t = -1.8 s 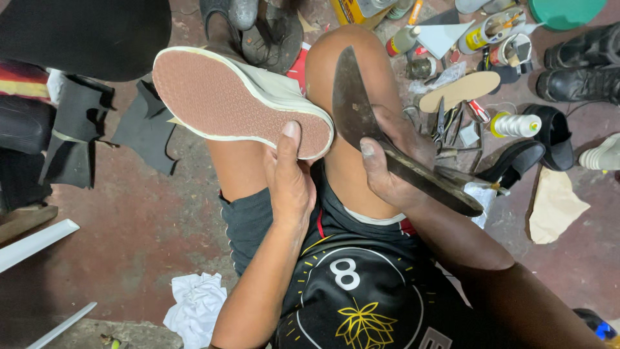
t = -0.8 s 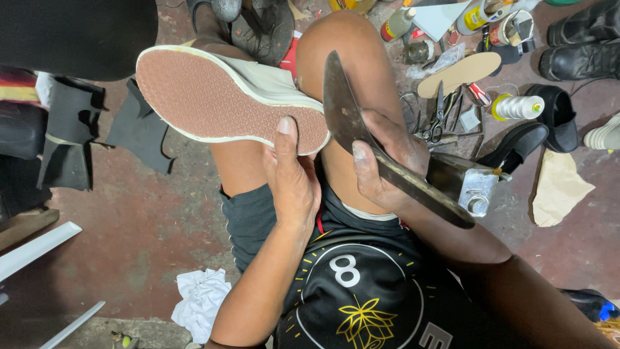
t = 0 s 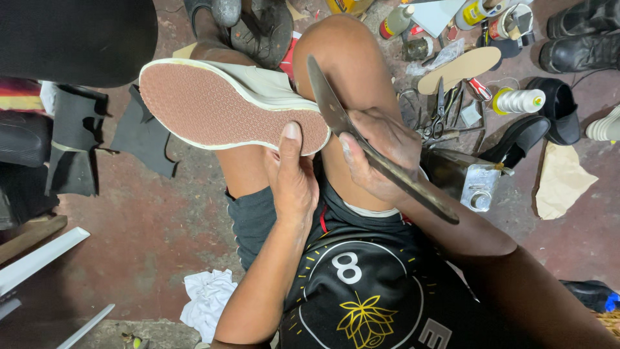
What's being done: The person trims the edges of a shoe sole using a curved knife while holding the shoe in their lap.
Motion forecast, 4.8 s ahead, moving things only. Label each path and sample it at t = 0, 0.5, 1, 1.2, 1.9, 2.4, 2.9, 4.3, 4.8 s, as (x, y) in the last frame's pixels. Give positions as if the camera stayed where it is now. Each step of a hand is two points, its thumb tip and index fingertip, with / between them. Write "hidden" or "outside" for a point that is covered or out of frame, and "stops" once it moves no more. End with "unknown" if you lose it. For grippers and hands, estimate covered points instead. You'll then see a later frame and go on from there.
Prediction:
curved knife with dark handle: (372, 153) (369, 145) (371, 159) (369, 155) (370, 132) (358, 149) (373, 125) (363, 130) (361, 149)
right hand: (343, 133)/(351, 115) (340, 130)/(338, 111) (346, 147)/(345, 138) (344, 138)/(346, 137) (340, 126)/(337, 117) (334, 131)/(332, 114) (343, 115)/(339, 106) (332, 128)/(330, 113) (330, 139)/(328, 124)

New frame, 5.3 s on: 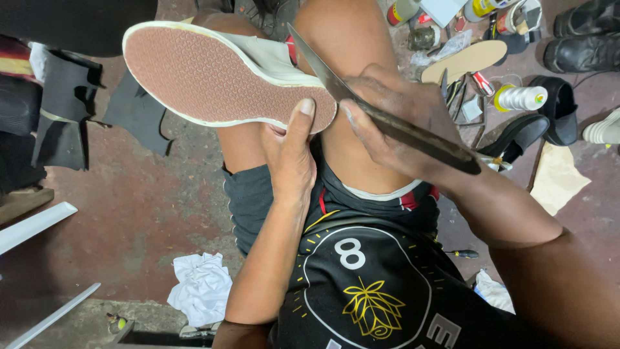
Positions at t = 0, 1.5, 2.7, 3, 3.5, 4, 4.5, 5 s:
curved knife with dark handle: (373, 115) (365, 112) (374, 104) (378, 127) (380, 103) (376, 128) (368, 115) (376, 128)
left hand: (306, 106)/(299, 85) (304, 101)/(306, 83) (296, 108)/(297, 87) (289, 108)/(288, 85) (293, 108)/(296, 87) (292, 105)/(295, 83) (301, 109)/(301, 88) (292, 104)/(292, 85)
right hand: (347, 108)/(345, 93) (342, 103)/(341, 87) (341, 89)/(338, 82) (349, 117)/(350, 112) (347, 90)/(339, 89) (349, 117)/(345, 91) (339, 95)/(339, 70) (347, 116)/(340, 95)

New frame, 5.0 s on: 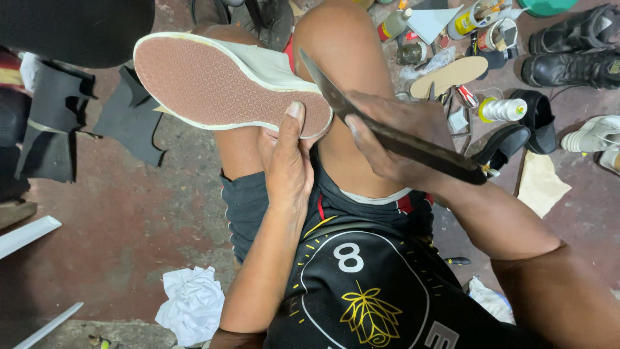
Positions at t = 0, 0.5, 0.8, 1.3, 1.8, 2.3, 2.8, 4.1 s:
white sneaker with pinkish-brown sole: (231, 85) (232, 90) (228, 94) (220, 96) (134, 95) (111, 26) (161, 53) (257, 56)
curved knife with dark handle: (378, 132) (376, 126) (374, 131) (461, 98) (330, 70) (324, 51) (317, 33) (461, 104)
left hand: (295, 109)/(294, 91) (301, 115)/(298, 95) (297, 115)/(296, 95) (279, 120)/(284, 95) (253, 111)/(247, 92) (212, 58)/(204, 51) (214, 76)/(228, 46) (316, 87)/(319, 62)
right hand: (350, 121)/(344, 100) (346, 108)/(343, 89) (349, 114)/(344, 96) (401, 81)/(364, 67) (285, 91)/(285, 83) (256, 15)/(255, 25) (287, 71)/(283, 67) (434, 88)/(448, 49)

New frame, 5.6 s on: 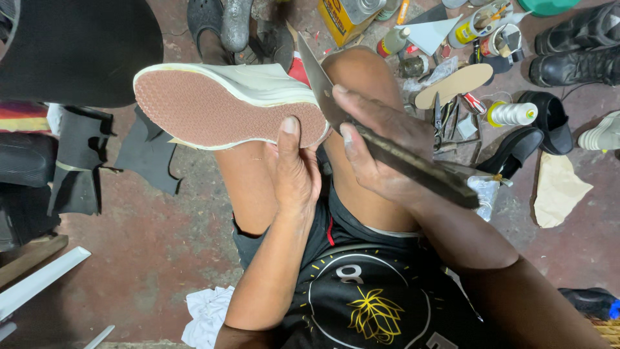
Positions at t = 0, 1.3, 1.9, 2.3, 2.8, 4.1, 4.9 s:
white sneaker with pinkish-brown sole: (231, 107) (230, 111) (235, 109) (223, 117) (221, 122) (218, 140) (278, 171)
curved knife with dark handle: (373, 143) (367, 133) (368, 127) (362, 137) (350, 171) (405, 105) (312, 69)
left hand: (289, 124)/(285, 99) (296, 122)/(291, 101) (285, 130)/(295, 101) (274, 141)/(282, 108) (286, 135)/(278, 111) (271, 162)/(272, 126) (372, 232)/(354, 188)
right hand: (345, 127)/(346, 95) (337, 116)/(335, 87) (336, 129)/(327, 91) (331, 139)/(320, 103) (330, 153)/(319, 127) (372, 103)/(375, 46) (324, 48)/(270, 38)

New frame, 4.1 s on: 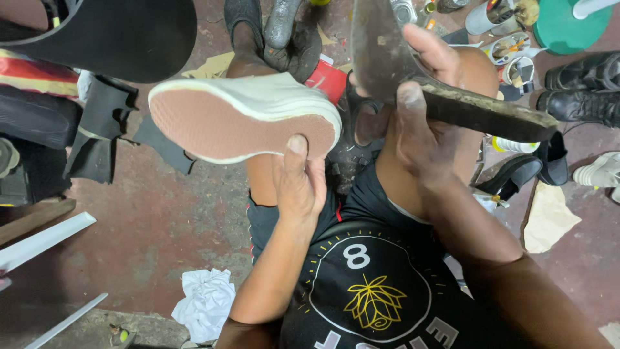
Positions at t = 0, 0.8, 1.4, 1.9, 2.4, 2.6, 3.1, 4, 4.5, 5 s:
white sneaker with pinkish-brown sole: (244, 118) (305, 148) (331, 161) (341, 158) (354, 160) stops
curved knife with dark handle: (431, 98) (349, 55) (329, 48) (407, 113) (419, 124) (419, 124) (421, 124) (412, 150) (406, 140) (411, 152)
left hand: (294, 144)/(294, 113) (383, 219)/(370, 177) (331, 141)/(298, 94) (338, 137)/(309, 97) (355, 139)/(327, 100) (355, 138)/(329, 100) (356, 141)/(330, 101) stops
right hand: (402, 92)/(409, 42) (366, 36)/(313, 24) (339, 22)/(297, 25) (380, 111)/(380, 74) (391, 119)/(396, 88) (392, 119)/(398, 88) (393, 118)/(400, 88) (387, 139)/(386, 109) (381, 131)/(381, 102) (385, 139)/(383, 112)

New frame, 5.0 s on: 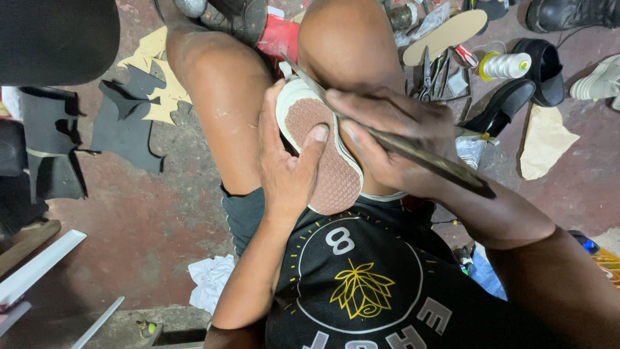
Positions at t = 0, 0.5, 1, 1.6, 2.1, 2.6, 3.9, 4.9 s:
white sneaker with pinkish-brown sole: (321, 146) (319, 145) (316, 146) (318, 144) (319, 143) (319, 147) (294, 115) (213, 45)
curved knife with dark handle: (380, 136) (382, 136) (384, 98) (381, 122) (392, 116) (384, 111) (419, 84) (342, 56)
left hand: (321, 128)/(282, 85) (317, 128)/(278, 84) (311, 127)/(276, 84) (315, 128)/(279, 82) (315, 126)/(279, 84) (316, 129)/(280, 86) (248, 81)/(239, 42) (147, 46)/outside
right hand: (349, 123)/(338, 94) (353, 127)/(342, 95) (348, 96)/(345, 66) (345, 111)/(342, 76) (358, 109)/(353, 74) (350, 103)/(347, 69) (370, 72)/(374, 20) (290, 90)/(322, 102)

